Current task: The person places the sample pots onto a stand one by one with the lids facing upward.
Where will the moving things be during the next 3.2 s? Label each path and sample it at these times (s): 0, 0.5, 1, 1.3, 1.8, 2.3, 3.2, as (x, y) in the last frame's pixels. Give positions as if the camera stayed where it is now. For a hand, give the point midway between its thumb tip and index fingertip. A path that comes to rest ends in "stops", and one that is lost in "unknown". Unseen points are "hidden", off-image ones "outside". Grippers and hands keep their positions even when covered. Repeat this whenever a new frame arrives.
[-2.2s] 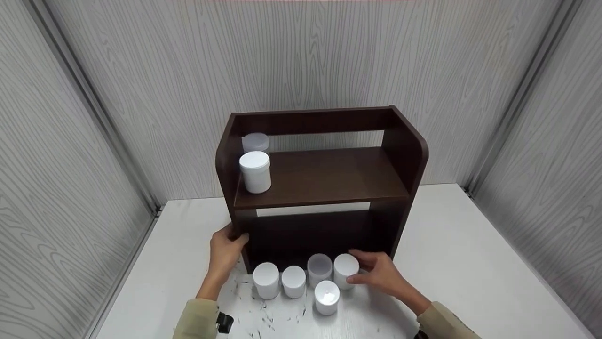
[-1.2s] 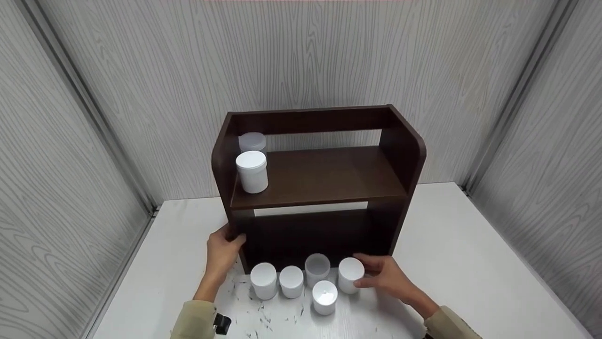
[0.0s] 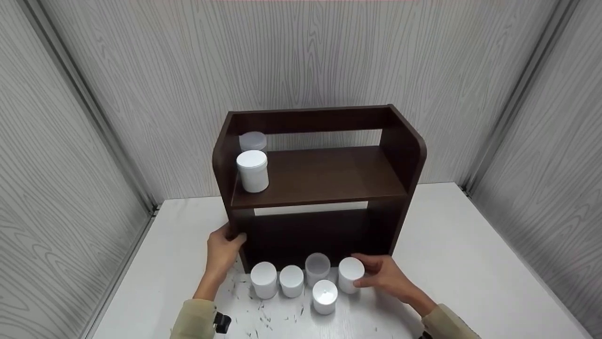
white sample pot: (351, 275) (356, 273) (362, 271) (363, 267) (365, 251) (360, 232) (335, 192)
right hand: (349, 263) (355, 261) (360, 259) (360, 256) (363, 241) (359, 218) (334, 177)

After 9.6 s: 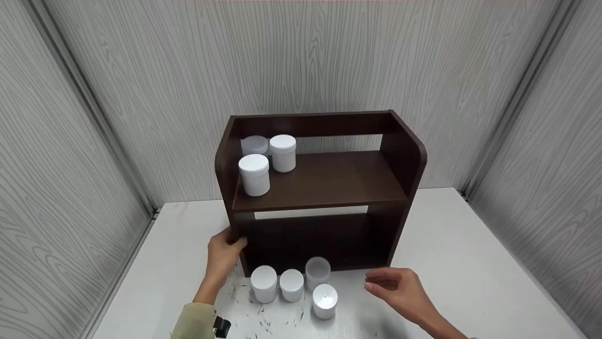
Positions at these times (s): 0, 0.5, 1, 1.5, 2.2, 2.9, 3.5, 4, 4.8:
right hand: (361, 276) (350, 287) (335, 292) (329, 294) (323, 292) (326, 293) (330, 293) stops

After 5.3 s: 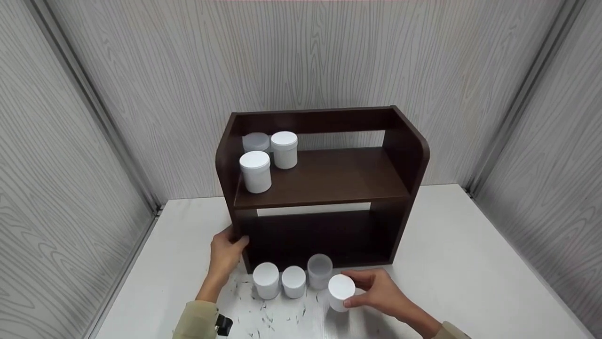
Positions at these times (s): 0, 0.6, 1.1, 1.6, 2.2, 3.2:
white sample pot: (341, 293) (348, 280) (351, 270) (348, 262) (343, 241) (307, 185)
right hand: (338, 283) (345, 270) (348, 260) (346, 252) (340, 230) (305, 173)

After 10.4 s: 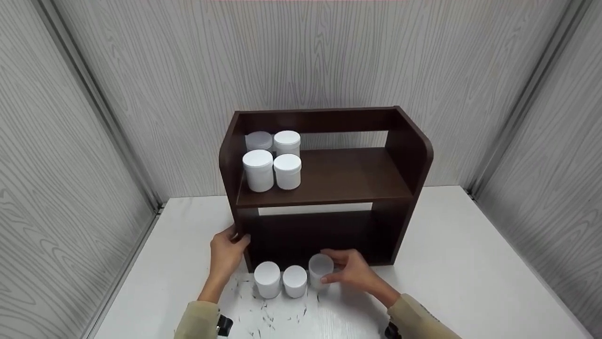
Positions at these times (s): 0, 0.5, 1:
translucent sample pot: (321, 271) (322, 272) (333, 277)
right hand: (318, 261) (319, 261) (331, 265)

